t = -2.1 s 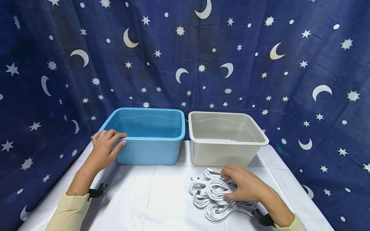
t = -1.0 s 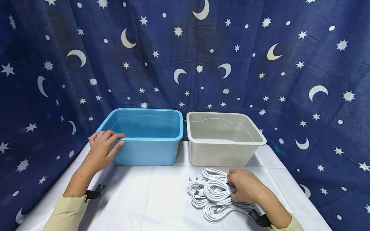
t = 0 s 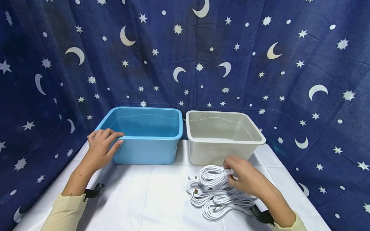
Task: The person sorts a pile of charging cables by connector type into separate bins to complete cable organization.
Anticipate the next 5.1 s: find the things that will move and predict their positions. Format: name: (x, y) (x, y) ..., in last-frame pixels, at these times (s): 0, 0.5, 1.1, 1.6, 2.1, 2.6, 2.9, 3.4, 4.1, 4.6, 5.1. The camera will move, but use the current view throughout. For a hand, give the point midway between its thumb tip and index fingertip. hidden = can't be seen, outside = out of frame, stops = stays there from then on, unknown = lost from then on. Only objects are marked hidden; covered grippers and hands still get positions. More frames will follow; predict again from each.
coiled white charging cable: (221, 175) (221, 162) (225, 142) (226, 138) (225, 133) (223, 134) (222, 134) hidden hidden hidden hidden
right hand: (230, 174) (230, 160) (235, 144) (237, 139) (236, 134) (232, 134) (231, 134) (234, 135) (230, 142) (228, 147) (222, 160)

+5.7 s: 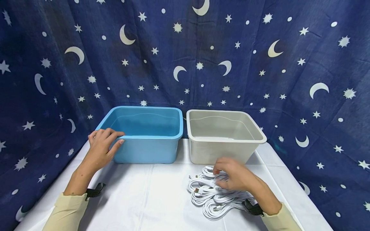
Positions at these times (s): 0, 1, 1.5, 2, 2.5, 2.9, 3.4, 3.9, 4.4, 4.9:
coiled white charging cable: (212, 192) (212, 192) (212, 192) (212, 193) (212, 193) (212, 193) (211, 192) (210, 187) (210, 182) (211, 178)
right hand: (217, 180) (220, 191) (220, 191) (221, 192) (219, 193) (219, 193) (220, 193) (218, 189) (217, 184) (217, 178)

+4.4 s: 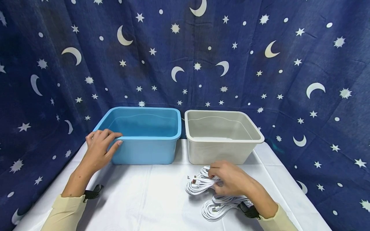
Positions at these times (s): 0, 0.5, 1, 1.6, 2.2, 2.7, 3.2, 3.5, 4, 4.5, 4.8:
coiled white charging cable: (208, 182) (209, 178) (212, 173) (213, 164) (215, 155) (216, 148) (217, 140) (219, 136) (218, 133) stops
right hand: (215, 184) (215, 178) (218, 171) (220, 163) (221, 153) (224, 147) (225, 141) (228, 136) (227, 132) (225, 133) (225, 134)

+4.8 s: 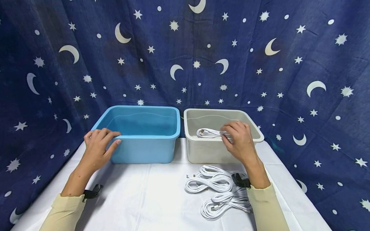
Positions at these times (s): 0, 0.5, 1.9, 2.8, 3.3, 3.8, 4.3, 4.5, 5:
right hand: (224, 133) (224, 134) (216, 148) (212, 163) (209, 174) (209, 185) stops

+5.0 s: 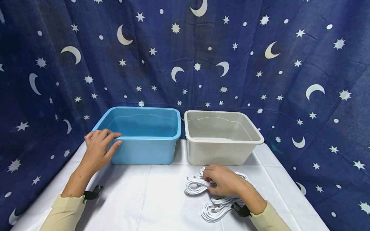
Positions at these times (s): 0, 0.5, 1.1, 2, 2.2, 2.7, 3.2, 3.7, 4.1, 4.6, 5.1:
coiled white charging cable: (205, 185) (204, 183) (202, 183) (204, 176) (205, 172) (208, 166) (212, 159) (216, 150) (222, 141) (223, 138) (222, 137)
right hand: (210, 187) (209, 186) (206, 185) (211, 176) (212, 173) (216, 166) (219, 157) (221, 150) (225, 143) (227, 138) (226, 137)

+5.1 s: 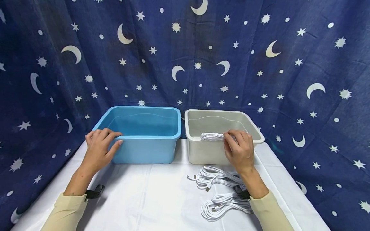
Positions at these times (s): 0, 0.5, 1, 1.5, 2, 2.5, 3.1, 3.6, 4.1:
right hand: (226, 136) (229, 134) (233, 137) (233, 146) (229, 157) (226, 168) (226, 173) stops

